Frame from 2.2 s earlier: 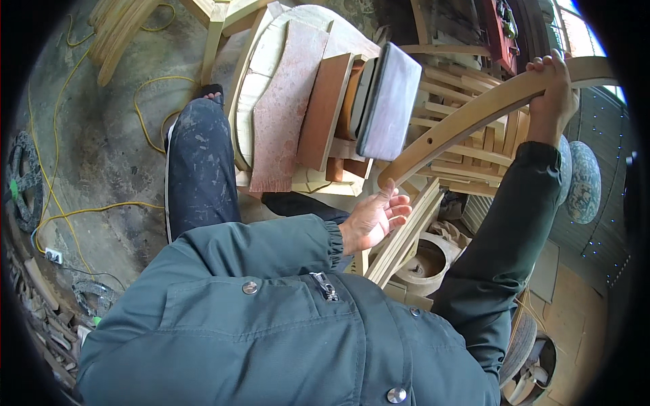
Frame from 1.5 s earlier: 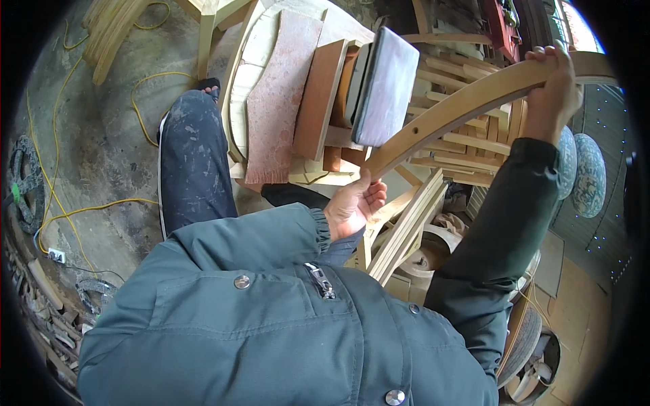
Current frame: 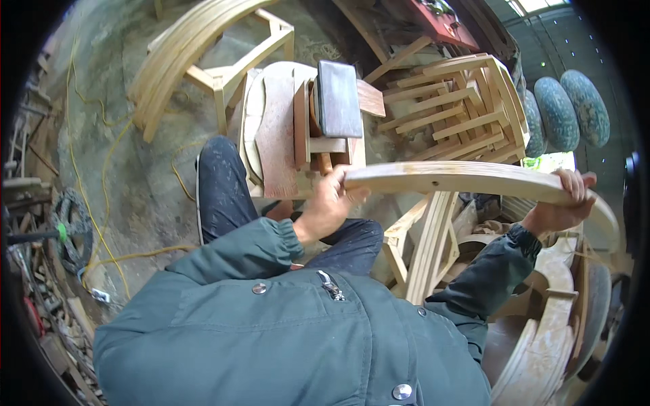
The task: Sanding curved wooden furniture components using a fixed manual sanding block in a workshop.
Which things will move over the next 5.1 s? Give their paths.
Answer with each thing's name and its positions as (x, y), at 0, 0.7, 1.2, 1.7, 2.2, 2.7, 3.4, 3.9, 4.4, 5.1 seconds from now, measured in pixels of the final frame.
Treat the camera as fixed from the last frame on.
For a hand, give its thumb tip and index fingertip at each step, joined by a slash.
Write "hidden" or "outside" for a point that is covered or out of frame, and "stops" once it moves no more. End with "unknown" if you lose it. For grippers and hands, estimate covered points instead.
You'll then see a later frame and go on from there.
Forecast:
curved light wooden rail: (508, 180) (400, 170) (441, 254) (456, 237) (492, 178) (464, 180) (486, 84) (446, 40) (473, 73) (447, 28)
left hand: (367, 197)/(364, 178) (393, 141)/(410, 138) (385, 196)/(398, 188) (381, 144)/(388, 128) (410, 152)/(408, 141) (387, 118)/(387, 109) (420, 114)/(410, 101) (411, 108)/(402, 95) (413, 105)/(407, 96) (407, 84)/(394, 64)
right hand: (592, 198)/(589, 177) (435, 262)/(445, 246) (447, 267)/(467, 239) (424, 204)/(438, 198) (509, 176)/(512, 161) (454, 167)/(468, 159) (471, 54)/(479, 47) (424, 23)/(435, 17) (463, 40)/(472, 36) (436, 0)/(443, 4)

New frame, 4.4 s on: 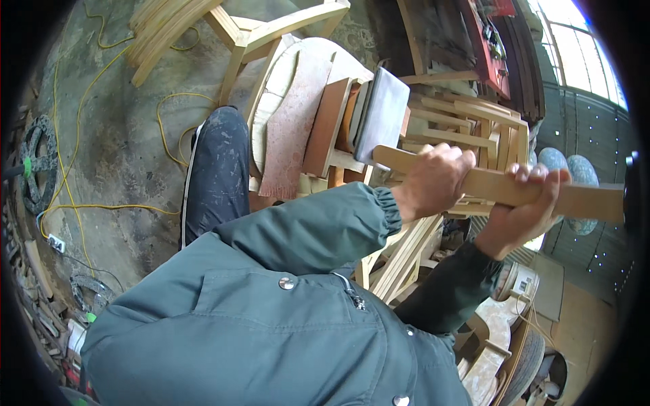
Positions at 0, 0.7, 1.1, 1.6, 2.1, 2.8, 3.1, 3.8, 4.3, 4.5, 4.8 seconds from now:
curved light wooden rail: (538, 195) (540, 132) (509, 98) (532, 134) (524, 224) (527, 198) (510, 119) (466, 95) (463, 105) (457, 109) (503, 219)
left hand: (464, 175)/(464, 164) (465, 147)/(466, 122) (381, 179)/(388, 191) (413, 194)/(413, 197) (440, 174)/(446, 162) (448, 159)/(449, 149) (441, 174)/(444, 141) (375, 178)/(390, 188) (375, 172)/(391, 181) (366, 184)/(378, 192) (363, 212)/(372, 215)
right hand: (555, 174)/(560, 167) (552, 107)/(551, 110) (524, 65)/(521, 65) (542, 109)/(545, 104) (540, 210)/(541, 212) (537, 181)/(547, 178) (511, 98)/(524, 104) (457, 78)/(463, 81) (470, 75)/(474, 79) (447, 93)/(453, 95) (516, 223)/(521, 193)

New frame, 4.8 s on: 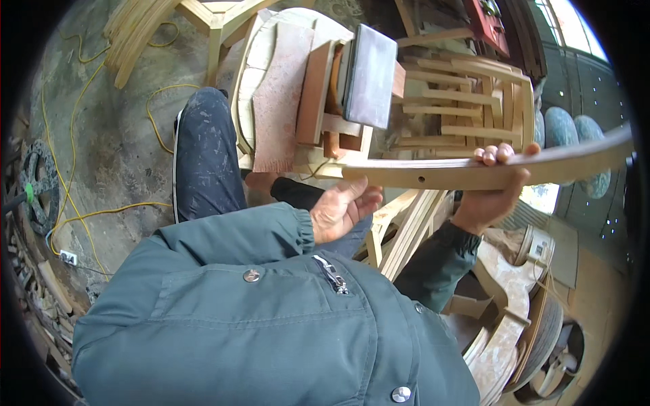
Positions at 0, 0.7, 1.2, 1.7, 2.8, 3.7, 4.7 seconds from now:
curved light wooden rail: (513, 173) (453, 305) (412, 243) (409, 242) (392, 159) (392, 176) (383, 117)
left hand: (361, 176)/(372, 179) (367, 151)/(371, 150) (430, 155)/(415, 177) (427, 197)/(421, 145) (403, 97)/(401, 65) (407, 104)/(402, 68) (390, 20)/(382, 1)
right hand: (528, 176)/(530, 143) (490, 356)/(509, 334) (397, 320)/(434, 320) (387, 329)/(411, 308) (370, 242)/(399, 219) (367, 255)/(401, 232) (369, 195)/(397, 167)

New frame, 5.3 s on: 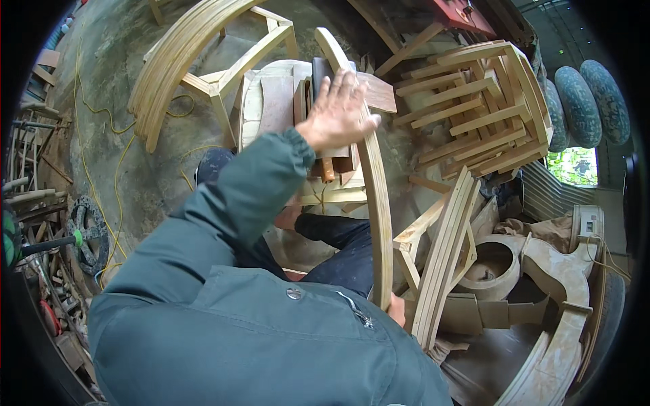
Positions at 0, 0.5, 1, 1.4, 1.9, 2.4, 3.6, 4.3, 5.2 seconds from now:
curved light wooden rail: (374, 178) (361, 129) (347, 72) (336, 40) (329, 19) (344, 54) (398, 125) (319, 195) (336, 203)
left hand: (377, 119)/(360, 81) (348, 48)/(338, 30) (335, 45)/(327, 20) (267, 63)/(253, 48) (278, 64)/(261, 44) (298, 77)/(286, 50) (406, 191)/(392, 181) (269, 112)/(332, 125) (338, 128)/(331, 119)
right hand: (375, 302)/(388, 290) (362, 215)/(377, 185) (349, 109)/(359, 79) (341, 62)/(349, 42) (340, 37)/(345, 21) (351, 87)/(356, 63) (373, 247)/(388, 241) (386, 308)/(398, 299) (372, 324)/(385, 318)

